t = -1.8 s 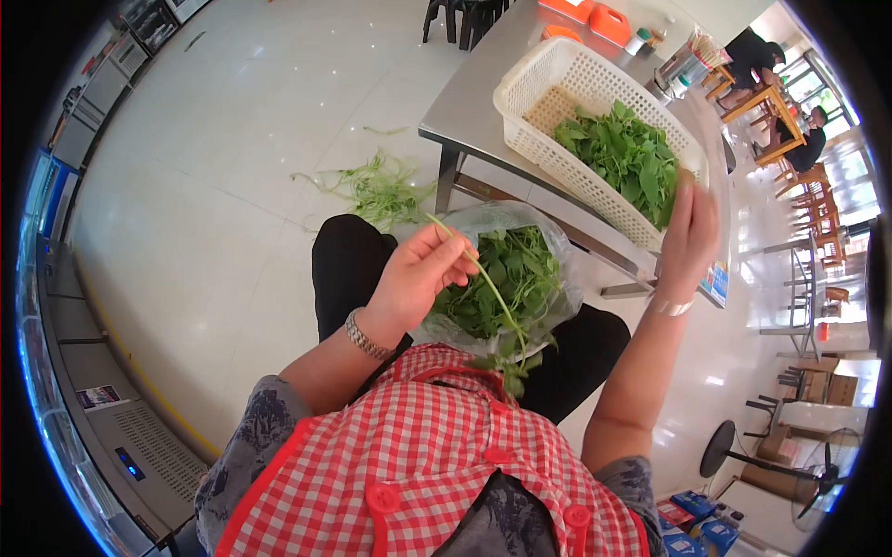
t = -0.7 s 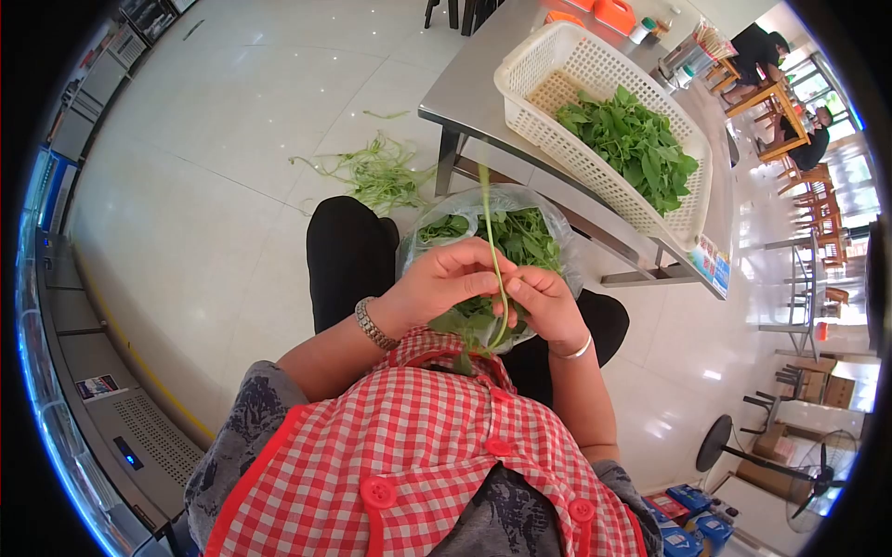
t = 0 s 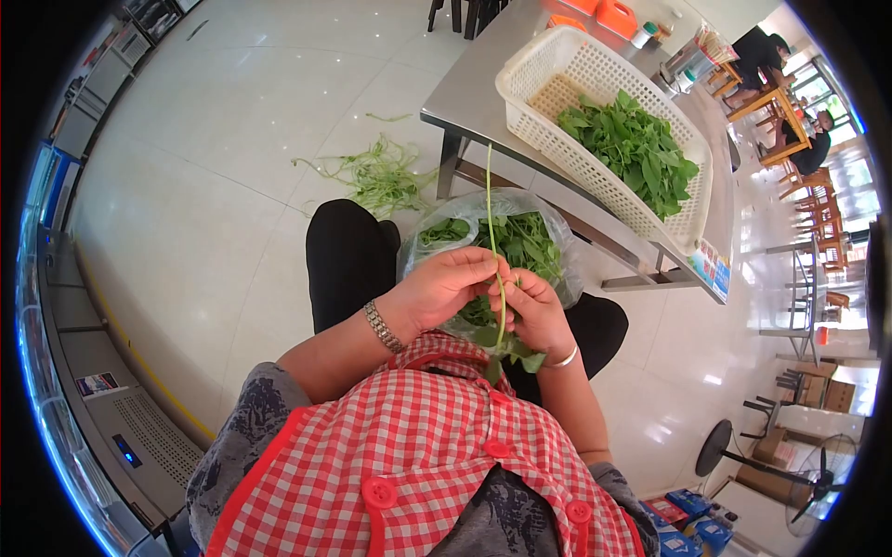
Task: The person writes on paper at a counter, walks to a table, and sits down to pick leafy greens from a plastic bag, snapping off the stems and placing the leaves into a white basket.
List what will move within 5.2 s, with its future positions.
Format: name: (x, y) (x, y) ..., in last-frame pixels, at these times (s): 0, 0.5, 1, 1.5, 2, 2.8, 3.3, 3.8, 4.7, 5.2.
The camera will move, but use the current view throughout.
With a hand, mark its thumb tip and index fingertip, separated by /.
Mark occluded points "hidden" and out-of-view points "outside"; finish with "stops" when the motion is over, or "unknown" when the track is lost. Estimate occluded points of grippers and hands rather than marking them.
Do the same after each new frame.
long leafy green stem: (495, 258) (468, 232) (477, 255) (494, 285) (456, 259) (473, 224) (486, 223) (411, 183) hidden hidden
sprig of green leaves: (505, 348) (482, 325) (476, 327) (470, 340) (470, 317) (494, 291) (483, 310) (603, 229) (647, 148) hidden
left hand: (490, 258)/(502, 272) (453, 210)/(464, 217) (482, 269)/(488, 278) (495, 268)/(501, 284) (497, 271)/(491, 271) (494, 249)/(485, 265) (492, 255)/(467, 264) (443, 197)/(441, 215) (382, 157)/(406, 168) (596, 106)/(594, 101)
right hand: (506, 284)/(492, 288) (483, 295)/(473, 301) (486, 294)/(474, 294) (504, 304)/(490, 303) (494, 278)/(484, 281) (510, 268)/(496, 275) (494, 287)/(491, 291) (623, 195)/(610, 201) (657, 136)/(661, 127) (644, 111)/(643, 114)

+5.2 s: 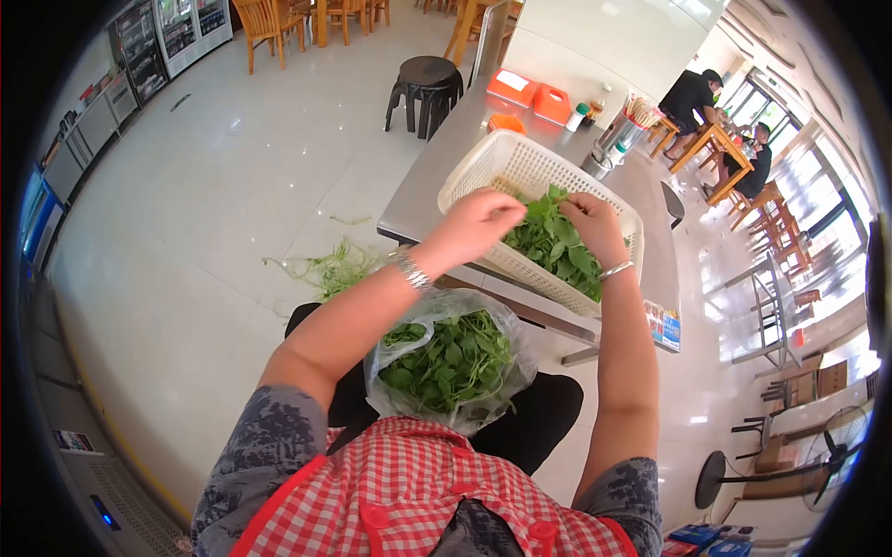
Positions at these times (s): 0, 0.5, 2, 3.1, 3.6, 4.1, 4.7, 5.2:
left hand: (517, 218)/(517, 211) (543, 220)/(539, 209) (543, 220)/(542, 218) (367, 278)/(364, 262) (451, 389)/(449, 387) (470, 378)/(467, 378) (437, 310)/(441, 297) (419, 335)/(408, 307)
right hand: (565, 206)/(566, 208) (555, 220)/(555, 212) (558, 229)/(560, 226) (434, 390)/(433, 386) (592, 224)/(598, 215) (506, 364)/(511, 354) (492, 353)/(501, 355) (515, 352)/(517, 347)

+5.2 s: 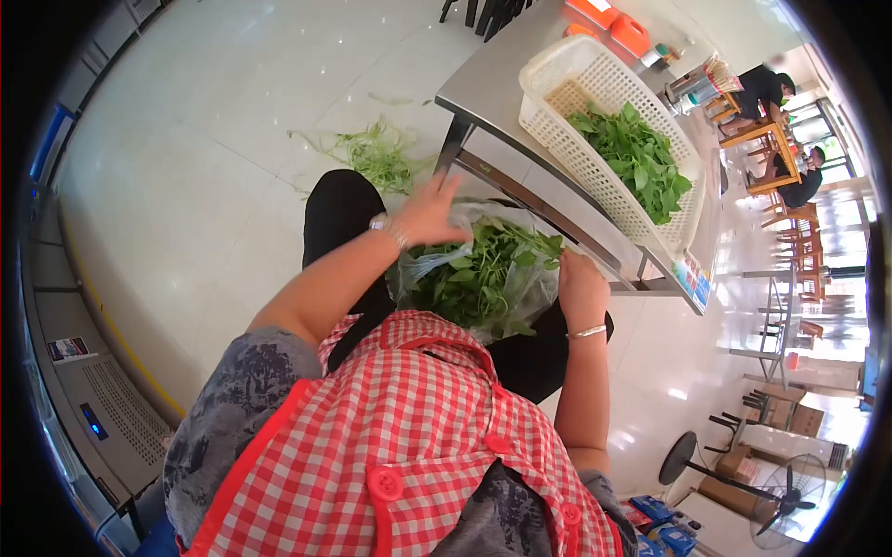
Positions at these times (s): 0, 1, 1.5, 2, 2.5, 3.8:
clear plastic bag of greens: (481, 272) (501, 250) (505, 245) (494, 254) (514, 252) (514, 252)
curved leafy green stem: hidden hidden hidden hidden (548, 255) (522, 226)
left hand: (462, 219)/(455, 186) (470, 205)/(470, 173) (466, 176)/(476, 160) (442, 271)/(437, 263) (523, 277)/(523, 278) (515, 226)/(522, 233)
right hand: (566, 260)/(568, 255) (550, 270)/(551, 273) (572, 267)/(577, 262) (531, 300)/(531, 290) (560, 272)/(559, 263) (511, 270)/(518, 260)

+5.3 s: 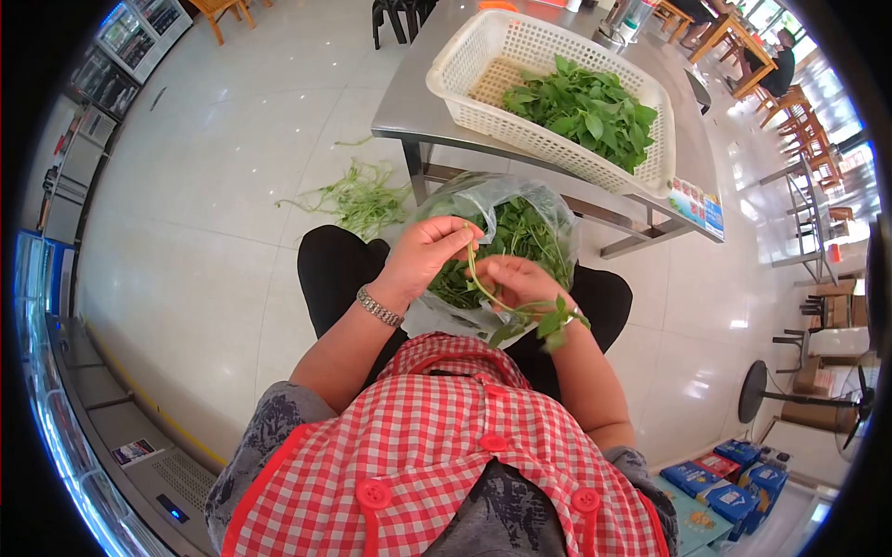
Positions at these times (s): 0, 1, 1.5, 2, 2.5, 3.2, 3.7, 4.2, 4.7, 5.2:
curved leafy green stem: (488, 295) (469, 247) (460, 240) (476, 244) (468, 238) (471, 254) (491, 273) (481, 255) (440, 264) (420, 201)
left hand: (467, 232)/(478, 236) (406, 188)/(421, 186) (410, 185)/(425, 185) (464, 232)/(485, 236) (469, 230)/(480, 239) (475, 236)/(485, 245) (486, 252)/(495, 266) (483, 250)/(487, 250) (473, 247)/(476, 243) (415, 192)/(434, 199)
right hand: (489, 267)/(473, 271) (582, 122)/(585, 115) (492, 246)/(486, 227) (488, 257)/(468, 266) (477, 279)/(463, 266) (483, 282)/(469, 270) (499, 295)/(485, 294) (499, 275)/(489, 281) (500, 223)/(502, 223) (611, 97)/(624, 75)

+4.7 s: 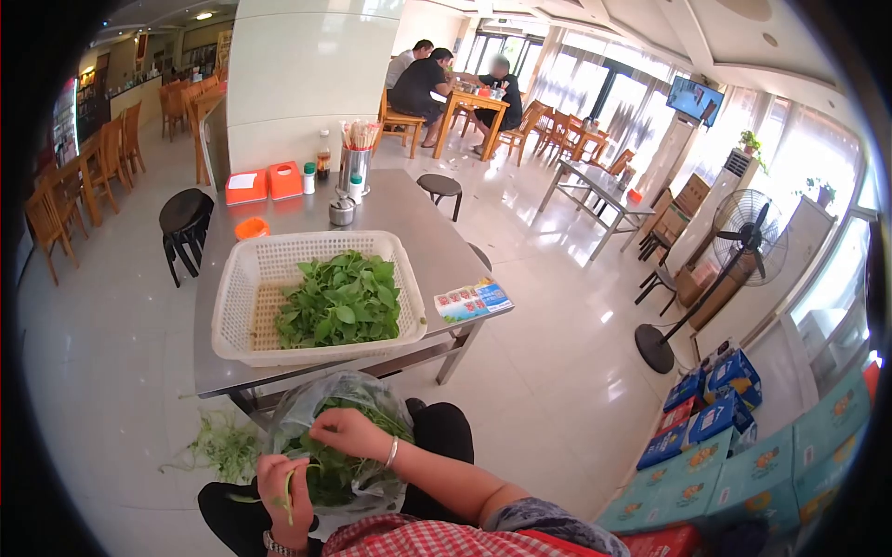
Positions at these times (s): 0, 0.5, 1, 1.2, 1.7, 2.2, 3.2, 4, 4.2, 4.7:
curved leafy green stem: (287, 487) (252, 448) (250, 443) (256, 448) (276, 519) hidden hidden hidden hidden hidden
bunch of leafy green stems: hidden hidden hidden hidden hidden hidden hidden (337, 426) (335, 429) (330, 406)
left hand: (300, 466)/(300, 462) (245, 444)/(261, 442) (238, 436)/(253, 436) (251, 449)/(257, 445) (274, 480)/(273, 476) (184, 431)/(191, 422) (328, 462)/(325, 450) (333, 480)/(323, 461) (322, 466)/(309, 442) (311, 431)/(304, 430)
right hand: (314, 435)/(317, 433) (341, 288)/(342, 262) (301, 475)/(300, 487) (314, 458)/(315, 473) (302, 386)/(301, 401) (304, 357)/(305, 366) (370, 439)/(361, 414) (350, 434)/(349, 424) (348, 437)/(345, 435) (353, 395)/(338, 382)

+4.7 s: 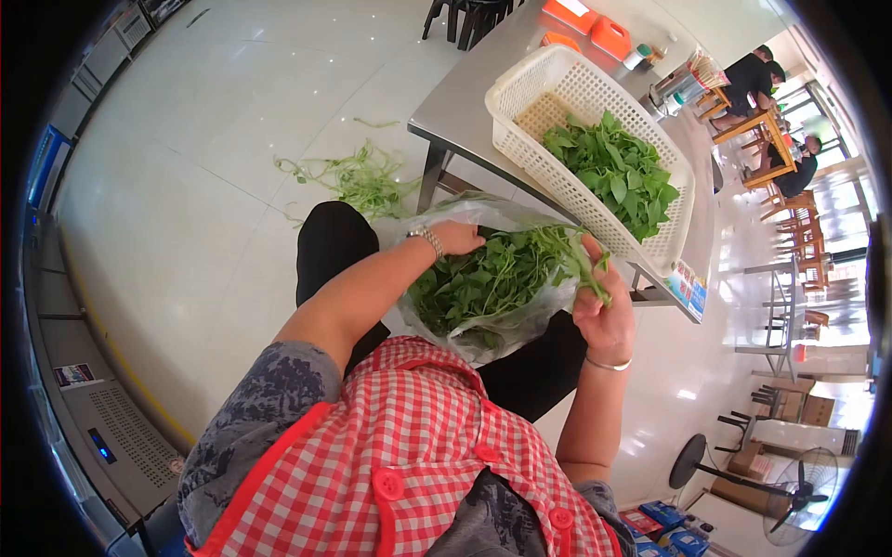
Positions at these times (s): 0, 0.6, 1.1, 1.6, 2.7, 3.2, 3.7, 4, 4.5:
bunch of leafy green stems: (557, 253) (518, 284) (506, 301) (509, 306) (478, 265) (487, 276) (487, 275) (496, 284) (504, 283)
left hand: (481, 244)/(472, 237) (513, 192)/(503, 198) (510, 192)/(511, 195) (434, 277)/(443, 283) (433, 296)/(440, 301) (450, 311)/(458, 311) (452, 319)/(458, 314) (458, 335)/(449, 290) (468, 338)/(482, 327)
right hand: (596, 269)/(583, 241) (507, 349)/(514, 316) (518, 393)/(519, 359) (503, 365)/(506, 338) (506, 335)/(509, 323) (465, 345)/(468, 327) (463, 339)/(468, 331) (477, 340)/(481, 338) (474, 345)/(477, 344)

